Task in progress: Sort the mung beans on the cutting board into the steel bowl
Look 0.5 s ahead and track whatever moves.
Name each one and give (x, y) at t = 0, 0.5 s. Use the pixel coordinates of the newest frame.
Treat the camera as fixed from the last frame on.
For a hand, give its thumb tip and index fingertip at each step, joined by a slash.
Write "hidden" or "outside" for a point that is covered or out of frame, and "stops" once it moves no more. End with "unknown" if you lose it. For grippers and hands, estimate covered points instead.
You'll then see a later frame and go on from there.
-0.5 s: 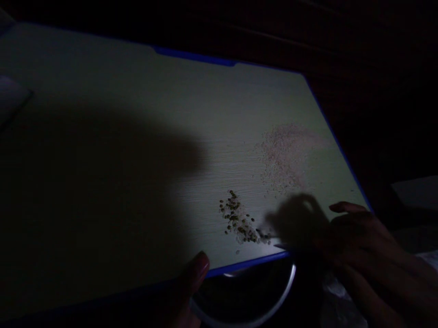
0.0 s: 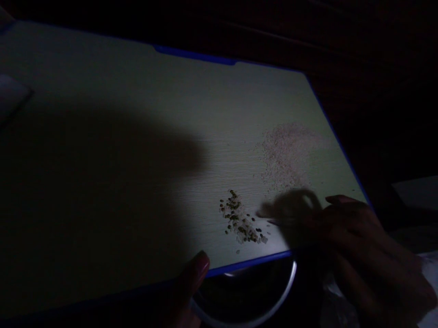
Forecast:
small metal spoon: (279, 221) (278, 237)
right hand: (323, 240)/(310, 232) (331, 256)/(318, 253)

